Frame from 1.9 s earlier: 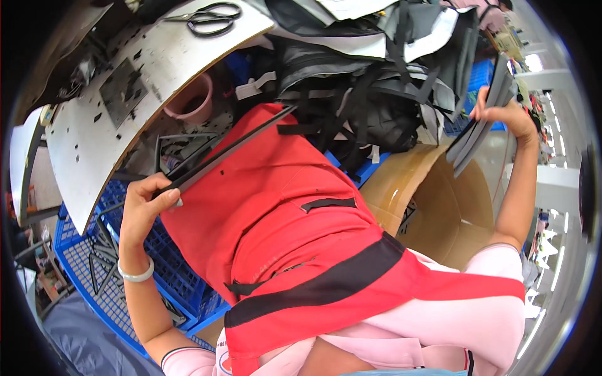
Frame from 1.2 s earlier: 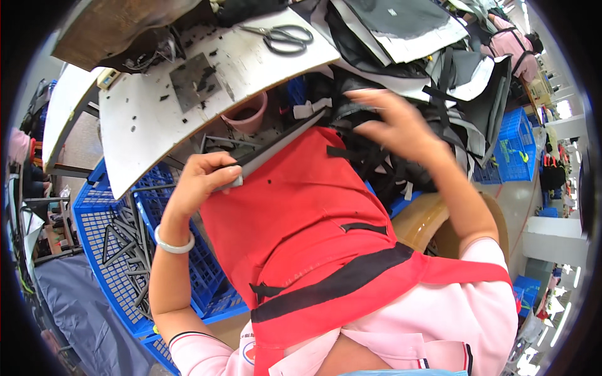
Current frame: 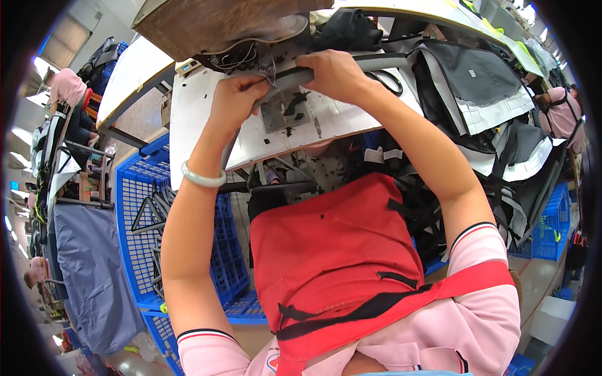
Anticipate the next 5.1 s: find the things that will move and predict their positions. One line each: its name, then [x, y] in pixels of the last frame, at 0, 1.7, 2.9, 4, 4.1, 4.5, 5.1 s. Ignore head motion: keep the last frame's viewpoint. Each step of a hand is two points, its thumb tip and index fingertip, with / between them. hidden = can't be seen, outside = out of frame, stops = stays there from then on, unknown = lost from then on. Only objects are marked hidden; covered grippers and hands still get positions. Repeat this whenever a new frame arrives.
chain of linked gray and black fabric strips: [277, 83] [288, 141] [275, 162] [292, 218] [306, 224] [274, 200] [266, 94]
bundle of gray and black fabric strips: hidden hidden [339, 141] [363, 168] [364, 191] [370, 179] [356, 85]
left hand: [267, 80]/[268, 83] [280, 141]/[286, 145] [282, 116]/[282, 113] [303, 213]/[304, 213] [312, 229]/[312, 226] [286, 195]/[284, 189] [273, 100]/[271, 99]
right hand: [305, 83]/[303, 67] [352, 132]/[336, 107] [308, 173]/[297, 164] [354, 194]/[336, 162] [344, 221]/[321, 187] [341, 196]/[316, 175] [326, 97]/[317, 76]

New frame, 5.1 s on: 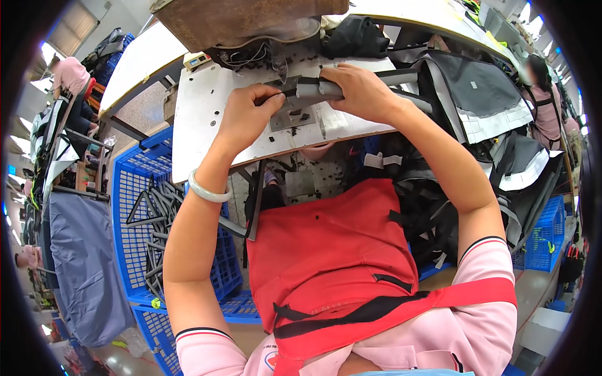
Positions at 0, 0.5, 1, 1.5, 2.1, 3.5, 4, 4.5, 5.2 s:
chain of linked gray and black fabric strips: [275, 92] [249, 129] [288, 176] [300, 146] [283, 94] [299, 89] [283, 81] [236, 191] [362, 243]
bundle of gray and black fabric strips: [362, 89] [355, 96] [366, 127] [385, 117] [369, 83] [383, 80] [370, 73] [483, 196] hidden
left hand: [281, 98]/[279, 97] [259, 94]/[257, 93] [289, 146]/[298, 172] [292, 146]/[294, 152] [279, 99]/[277, 96] [285, 95]/[280, 94] [276, 88]/[272, 83] [241, 159]/[242, 157] [372, 250]/[376, 245]
right hand: [333, 99]/[325, 77] [334, 106]/[329, 85] [341, 149]/[335, 129] [360, 137]/[357, 109] [336, 95]/[335, 58] [347, 95]/[350, 68] [334, 84]/[334, 47] [472, 205]/[483, 166] [305, 263]/[306, 255]

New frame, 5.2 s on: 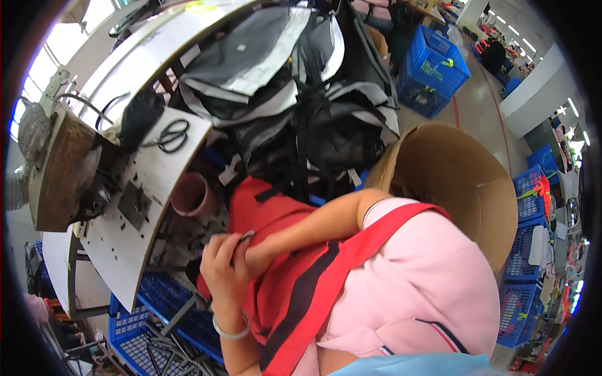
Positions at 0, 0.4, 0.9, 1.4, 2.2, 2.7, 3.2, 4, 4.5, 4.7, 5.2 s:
chain of linked gray and black fabric strips: [240, 243] [229, 232] [242, 231] [211, 263] [121, 211] [107, 265] [174, 283] [119, 221] [105, 228] [140, 261] [143, 241]
bundle of gray and black fabric strips: hidden hidden hidden hidden hidden [142, 150] [187, 207] [147, 159] [140, 153] [163, 198] [159, 176]
left hand: [237, 243]/[232, 237] [224, 278]/[226, 272] [234, 286]/[234, 291] [200, 274]/[207, 281] [117, 215]/[118, 217] [103, 211]/[102, 210] [144, 212]/[151, 216] [120, 223]/[117, 223] [107, 219]/[110, 217] [128, 229]/[127, 227] [136, 242]/[146, 249]
right hand: [231, 290]/[229, 284] [226, 233]/[220, 235] [249, 230]/[257, 234] [224, 253]/[211, 250] [138, 189]/[126, 183] [129, 175]/[122, 161] [190, 249]/[186, 245] [141, 191]/[127, 172] [134, 183]/[125, 161] [155, 223]/[141, 221] [162, 201]/[141, 187]

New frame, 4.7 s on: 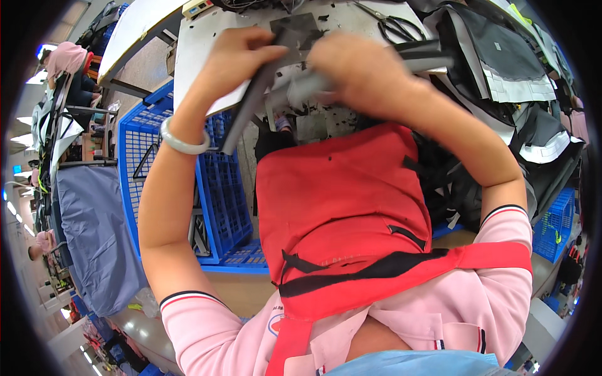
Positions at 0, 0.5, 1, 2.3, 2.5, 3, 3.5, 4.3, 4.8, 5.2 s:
chain of linked gray and black fabric strips: [256, 92] [288, 79] [290, 30] [293, 48] [294, 30] [283, 17] [316, 70] [294, 29] [282, 19] [205, 31]
bundle of gray and black fabric strips: [367, 75] [380, 52] [388, 15] [407, 31] [402, 19] [401, 7] [353, 93] [418, 23] [426, 25] [452, 47]
left hand: [283, 51]/[278, 48] [284, 76]/[282, 91] [285, 27]/[279, 27] [284, 44]/[280, 45] [282, 29]/[279, 30] [281, 14]/[282, 15] [342, 43]/[335, 46] [281, 31]/[277, 30] [273, 19]/[272, 20] [232, 17]/[236, 17]
right hand: [326, 81]/[314, 62] [355, 72]/[346, 35] [356, 34]/[355, 0] [375, 39]/[375, 2] [376, 31]/outside [372, 17]/outside [294, 122]/[290, 114] [397, 34]/[395, 16] [391, 20]/[388, 3] [415, 27]/[414, 9]

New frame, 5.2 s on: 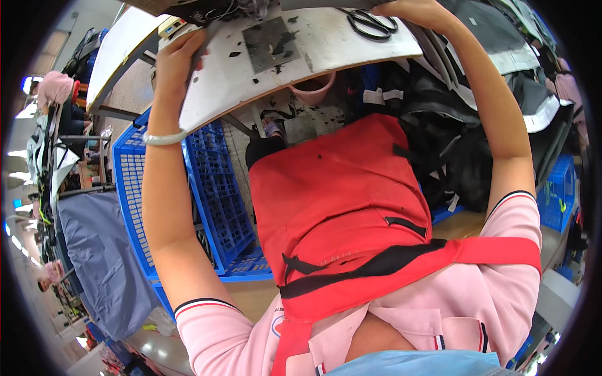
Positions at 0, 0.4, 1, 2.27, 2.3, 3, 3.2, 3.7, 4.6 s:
chain of linked gray and black fabric strips: [179, 52] [170, 126] [260, 170] [263, 47] [263, 45] [220, 81] [281, 101] [254, 76] [204, 76]
bundle of gray and black fabric strips: [419, 26] [532, 192] hidden hidden hidden hidden hidden hidden hidden
bundle of gray and black fabric strips: hidden hidden hidden hidden hidden [339, 13] [310, 99] [367, 41] [346, 8]
left hand: [201, 35]/[206, 34] [188, 81]/[184, 80] [356, 152]/[364, 145] [262, 54]/[256, 50] [257, 46]/[252, 45] [234, 31]/[232, 33] [310, 54]/[301, 52] [246, 81]/[244, 82] [216, 45]/[221, 45]
right hand: [377, 14]/outside [524, 203]/[529, 171] [341, 188]/[337, 139] [305, 50]/[301, 32] [299, 42]/[295, 24] [294, 28]/[290, 9] [263, 151]/[255, 146] [323, 59]/[320, 39] [303, 27]/[295, 7]

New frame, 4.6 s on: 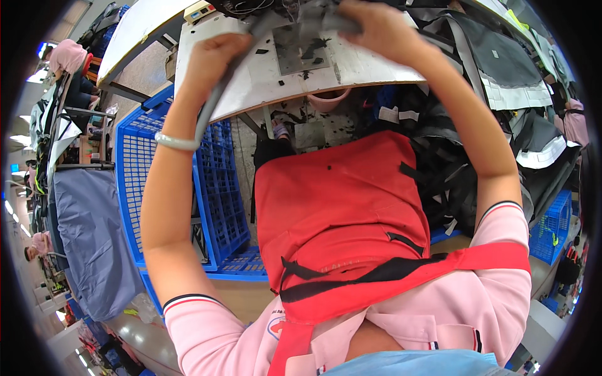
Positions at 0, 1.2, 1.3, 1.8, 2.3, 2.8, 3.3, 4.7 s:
chain of linked gray and black fabric strips: [230, 68] [283, 40] [283, 36] [270, 110] [289, 65] [278, 39] [273, 35] [296, 106]
bundle of gray and black fabric strips: [386, 26] [389, 26] [389, 23] [343, 101] [410, 52] [400, 31] [401, 27] [344, 142]
left hand: [249, 37]/[253, 39] [269, 38]/[267, 39] [270, 34]/[268, 35] [310, 64]/[305, 61] [266, 64]/[266, 73] [250, 42]/[249, 43] [248, 37]/[250, 38] [313, 86]/[306, 86]
right hand: [341, 36]/[336, 14] [354, 40]/[356, 4] [353, 37]/[355, 2] [301, 129]/[286, 115] [378, 59]/[376, 25] [359, 37]/[360, 4] [358, 32]/outside [305, 160]/[296, 151]

